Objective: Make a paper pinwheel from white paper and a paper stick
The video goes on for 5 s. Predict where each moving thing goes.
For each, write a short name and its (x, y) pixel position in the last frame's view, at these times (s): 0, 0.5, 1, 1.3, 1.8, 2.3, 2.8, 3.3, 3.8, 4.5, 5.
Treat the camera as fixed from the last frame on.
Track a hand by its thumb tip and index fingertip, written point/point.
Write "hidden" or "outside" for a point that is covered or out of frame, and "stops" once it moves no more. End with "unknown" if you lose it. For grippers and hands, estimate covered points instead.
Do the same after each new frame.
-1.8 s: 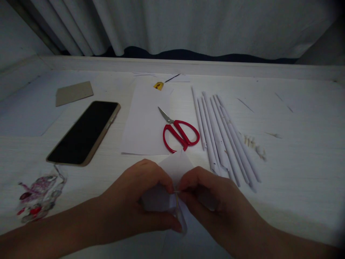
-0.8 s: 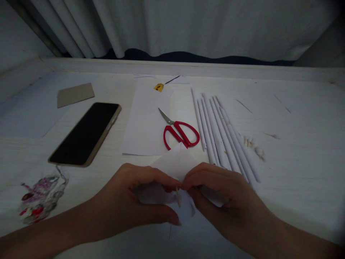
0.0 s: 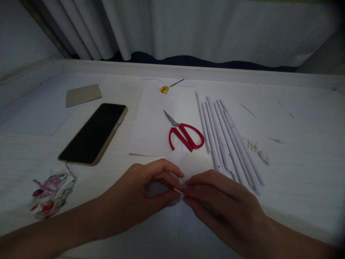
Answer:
white paper pinwheel with toothpick pin: (181, 181) (178, 184) (180, 187) (181, 188) (182, 193) (183, 199) (182, 200) (182, 202) stops
left hand: (179, 194)/(183, 180) (182, 194)/(194, 192) (179, 190)/(190, 188) (174, 188)/(179, 190) (181, 188)/(180, 194) (183, 200)/(184, 206) (184, 196)/(182, 201) (183, 205)/(184, 202) (182, 205)/(185, 211) (178, 206)/(183, 213) (178, 208)/(184, 216)
right hand: (190, 199)/(183, 196) (194, 208)/(184, 203) (195, 210)/(185, 197) (202, 210)/(192, 216) (202, 209)/(184, 217) (202, 216)/(183, 218) (198, 215)/(183, 220) (195, 226)/(176, 222) (196, 228)/(177, 219) (194, 226)/(174, 218) (191, 222)/(176, 221)

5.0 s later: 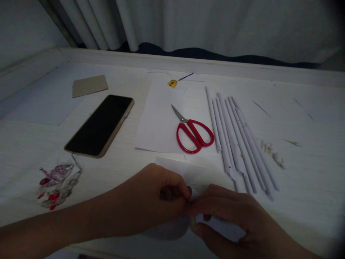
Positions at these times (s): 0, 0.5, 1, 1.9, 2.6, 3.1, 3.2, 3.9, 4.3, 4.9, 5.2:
white paper pinwheel with toothpick pin: (192, 203) (196, 202) (196, 204) (195, 204) (200, 185) (196, 186) (197, 184) (199, 177) (198, 172) (197, 199) (198, 203)
left hand: (186, 207)/(192, 216) (200, 241)/(194, 215) (199, 248)/(192, 223) outside/(198, 211) (194, 229)/(197, 206) (196, 232)/(193, 221) (196, 232)/(196, 214) (209, 229)/(201, 211) (203, 236)/(200, 204) (189, 243)/(192, 217) (193, 244)/(195, 220)
right hand: (199, 223)/(185, 220) (204, 225)/(205, 209) (201, 230)/(195, 205) (204, 212)/(200, 202) (221, 219)/(225, 195) (210, 220)/(215, 163) (211, 217)/(213, 166) (217, 211)/(230, 165) (210, 206)/(221, 154) (210, 178)/(200, 170) (209, 184)/(201, 165)

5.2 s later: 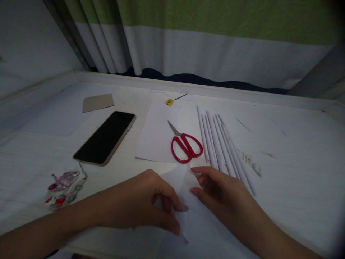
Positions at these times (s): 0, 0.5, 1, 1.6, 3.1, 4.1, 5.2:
white paper pinwheel with toothpick pin: (188, 204) (186, 206) (185, 212) (183, 212) (190, 218) stops
left hand: (181, 236)/(184, 219) (184, 236)/(182, 220) (178, 234)/(184, 216) (174, 234)/(180, 219) (186, 248)/(189, 222) (185, 251)/(185, 227) (185, 249)/(185, 232)
right hand: (197, 189)/(191, 173) (197, 192)/(182, 181) (195, 209)/(182, 208) (193, 219)/(181, 209) (197, 211)/(185, 220) (194, 211)/(183, 215) (191, 213)/(180, 218)

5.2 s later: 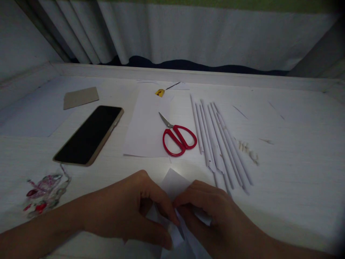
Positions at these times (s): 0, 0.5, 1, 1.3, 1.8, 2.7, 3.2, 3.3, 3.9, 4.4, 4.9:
left hand: (174, 252)/(176, 230) (177, 250)/(176, 231) (174, 251)/(175, 233) (174, 254)/(174, 234) (176, 250)/(176, 233) (174, 249)/(175, 234) (174, 246)/(177, 232) (174, 244)/(177, 231) (174, 243)/(175, 232) (175, 239)/(175, 227) (178, 238)/(169, 211)
right hand: (182, 211)/(170, 217) (181, 215)/(172, 221) (181, 214)/(171, 221) (181, 211)/(171, 218) (182, 214)/(172, 222) (180, 215)/(171, 222) (184, 214)/(172, 219) (184, 213)/(173, 219) (185, 213)/(172, 222) (185, 211)/(170, 207) (186, 214)/(170, 210)

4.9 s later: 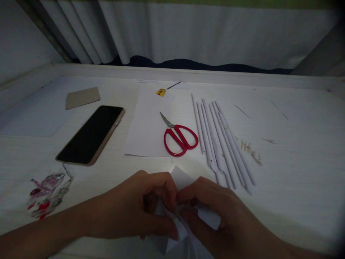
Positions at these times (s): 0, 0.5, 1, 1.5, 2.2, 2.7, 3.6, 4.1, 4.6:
white paper pinwheel with toothpick pin: (181, 216) (181, 216) (183, 216) (181, 214) (182, 217) (183, 218) (186, 217) (183, 215) (183, 203)
left hand: (179, 239)/(171, 211) (181, 239)/(171, 214) (178, 240)/(176, 220) (173, 244)/(173, 231) (173, 245)/(174, 238) (174, 247)/(175, 241) (180, 252)/(189, 243) (176, 244)/(186, 239) (177, 237)/(174, 208)
right hand: (188, 214)/(172, 210) (188, 216)/(177, 215) (193, 211)/(182, 210) (194, 208)/(182, 205) (190, 211)/(180, 208) (189, 214)/(179, 214) (190, 212)/(181, 210) (190, 215)/(182, 214) (197, 204)/(184, 197)

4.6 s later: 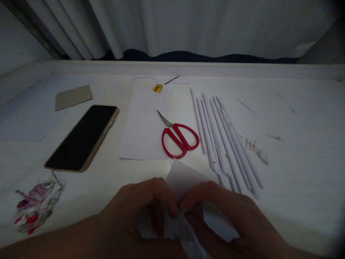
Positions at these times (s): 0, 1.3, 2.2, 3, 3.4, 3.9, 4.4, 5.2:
white paper pinwheel with toothpick pin: (183, 214) (181, 194) (167, 219) (182, 194) (177, 185) (182, 176) (182, 174) (179, 174)
left hand: (178, 256)/(173, 220) (184, 213)/(181, 205) (176, 184)/(168, 168) (182, 141)/(177, 204) (190, 190)/(184, 209) (198, 180)/(184, 185) (184, 179)/(190, 178) (184, 183)/(191, 185)

